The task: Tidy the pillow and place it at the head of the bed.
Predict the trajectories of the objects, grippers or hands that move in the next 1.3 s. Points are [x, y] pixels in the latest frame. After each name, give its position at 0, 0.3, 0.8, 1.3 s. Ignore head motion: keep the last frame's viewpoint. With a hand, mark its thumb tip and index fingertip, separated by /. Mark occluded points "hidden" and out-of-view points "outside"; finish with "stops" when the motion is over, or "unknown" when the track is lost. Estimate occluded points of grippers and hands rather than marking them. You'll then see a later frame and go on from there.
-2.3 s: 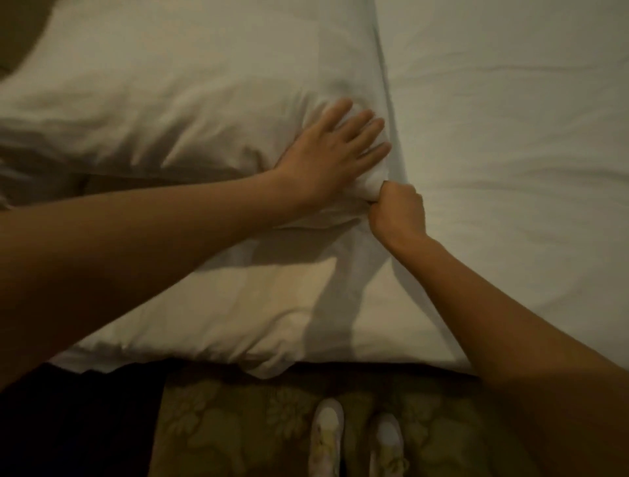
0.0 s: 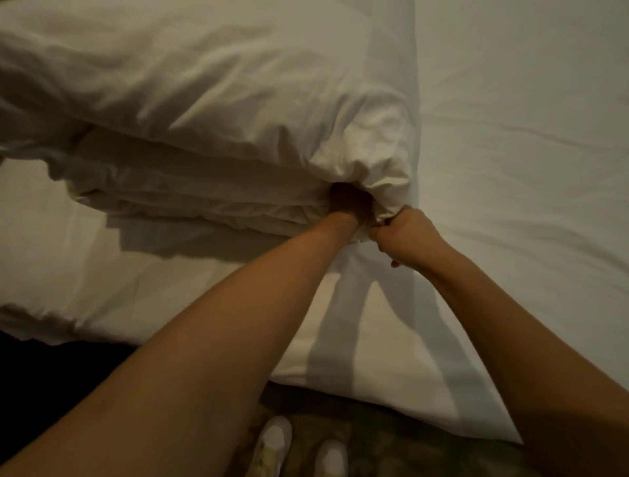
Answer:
folded white quilt: [221, 84] [225, 88] [243, 69] [220, 75]
left hand: [363, 179]/[355, 161] [343, 213]/[336, 223] unknown
right hand: [373, 223]/[376, 231] [321, 236]/[321, 262] [174, 144]/[199, 165] [171, 128]/[173, 140]

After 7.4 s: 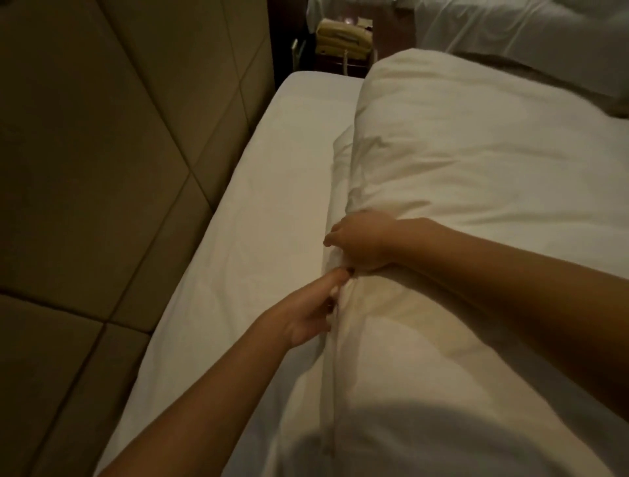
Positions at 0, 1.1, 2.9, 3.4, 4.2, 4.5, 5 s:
folded white quilt: [486, 256] [439, 192] [311, 198] [299, 200] [326, 222] [338, 210] [321, 215]
left hand: [357, 272]/[367, 281] [341, 257]/[342, 261] [208, 164]/[222, 180] unknown
right hand: [340, 266]/[323, 241] [344, 245]/[348, 250] [194, 159]/[198, 144] [165, 189]/[177, 186] [272, 172]/[275, 137] [272, 197]/[275, 161] [336, 128]/[347, 99]

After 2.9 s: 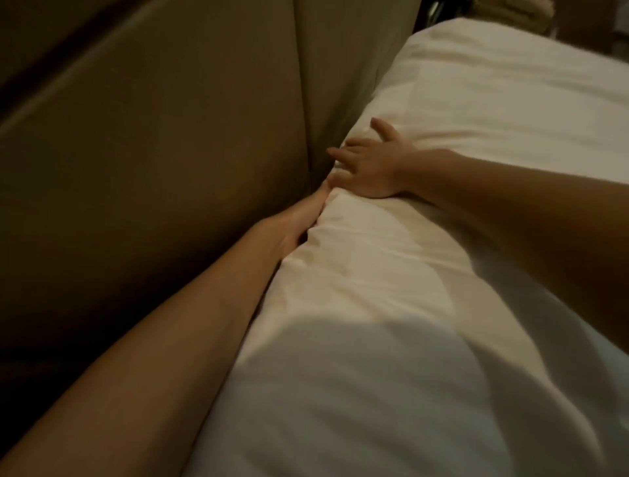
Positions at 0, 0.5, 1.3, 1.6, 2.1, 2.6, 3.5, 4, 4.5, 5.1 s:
folded white quilt: [462, 251] [456, 260] [526, 335] [514, 290] [470, 276] [498, 240] [489, 227] [479, 229] [502, 255] [513, 309]
right hand: [327, 173]/[329, 148] [292, 211]/[298, 200] [474, 253]/[476, 190] [430, 257]/[440, 204] [540, 169]/[565, 125] [565, 131]/[596, 92] [615, 137]/outside [594, 163]/[627, 133] [609, 226]/outside [591, 321]/[612, 274]

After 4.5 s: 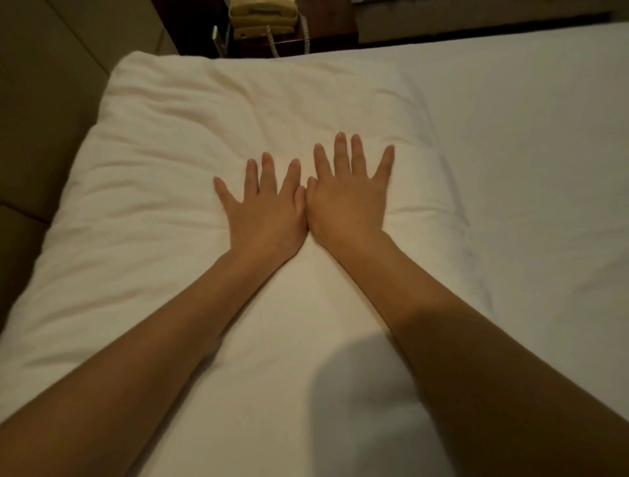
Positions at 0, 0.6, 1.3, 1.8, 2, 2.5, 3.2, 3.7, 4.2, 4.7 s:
folded white quilt: [260, 236] [243, 243] [267, 221] [291, 216] [322, 213] [339, 208] [315, 209] [311, 218] [311, 212] [302, 209]
left hand: [299, 185]/[291, 155] [293, 281]/[280, 235] [297, 341]/[287, 285] [205, 390]/[191, 329] [104, 414]/[76, 357] [112, 420]/[80, 371] [89, 398]/[54, 344] [136, 282]/[100, 246] [143, 294]/[114, 257] [151, 303]/[112, 268]
right hand: [313, 175]/[321, 136] [307, 265]/[313, 217] [314, 330]/[319, 273] [222, 398]/[244, 324] [131, 428]/[156, 349] [118, 436]/[135, 361] [104, 387]/[107, 316] [139, 273]/[140, 221] [153, 281]/[152, 231] [155, 287]/[155, 235]

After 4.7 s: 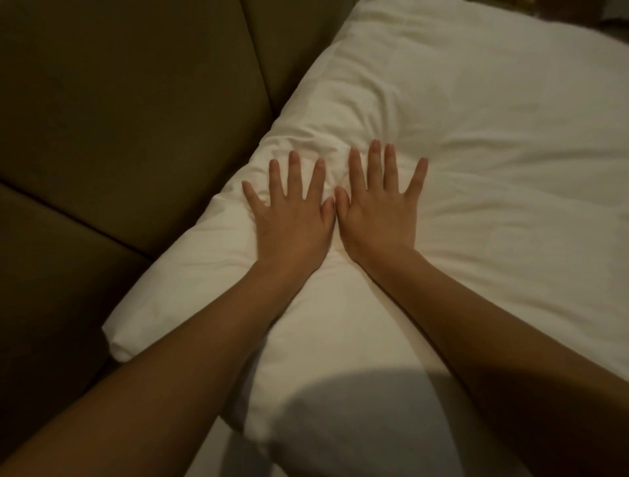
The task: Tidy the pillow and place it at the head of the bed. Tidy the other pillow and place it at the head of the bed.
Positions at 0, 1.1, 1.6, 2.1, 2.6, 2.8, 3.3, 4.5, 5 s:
folded white quilt: [428, 202] [400, 194] [400, 194] [400, 194] hidden hidden hidden hidden hidden
left hand: [329, 197]/[317, 156] [324, 441]/[282, 458] unknown
right hand: [342, 185]/[359, 145] outside unknown

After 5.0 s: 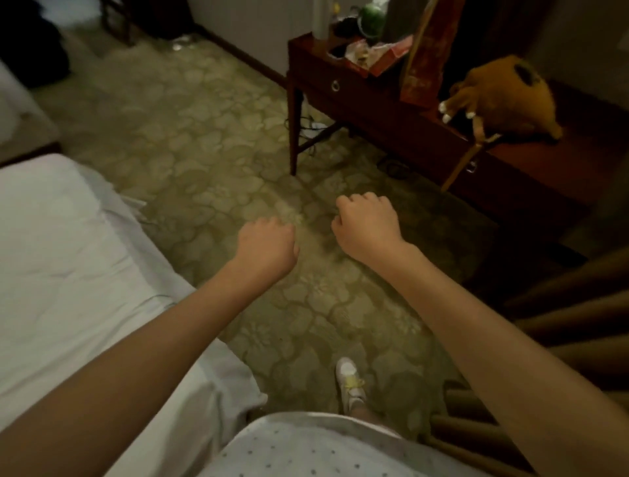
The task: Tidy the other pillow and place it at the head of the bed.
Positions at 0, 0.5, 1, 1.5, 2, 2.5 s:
left hand: [294, 236]/[283, 232] [255, 179]/[245, 183] [171, 144]/[165, 147] [91, 76]/[90, 83] [70, 69]/[69, 75] outside
right hand: [337, 213]/[341, 206] [289, 183]/[291, 181] [181, 99]/[186, 101] [147, 83]/[156, 88] [77, 41]/[86, 48] outside

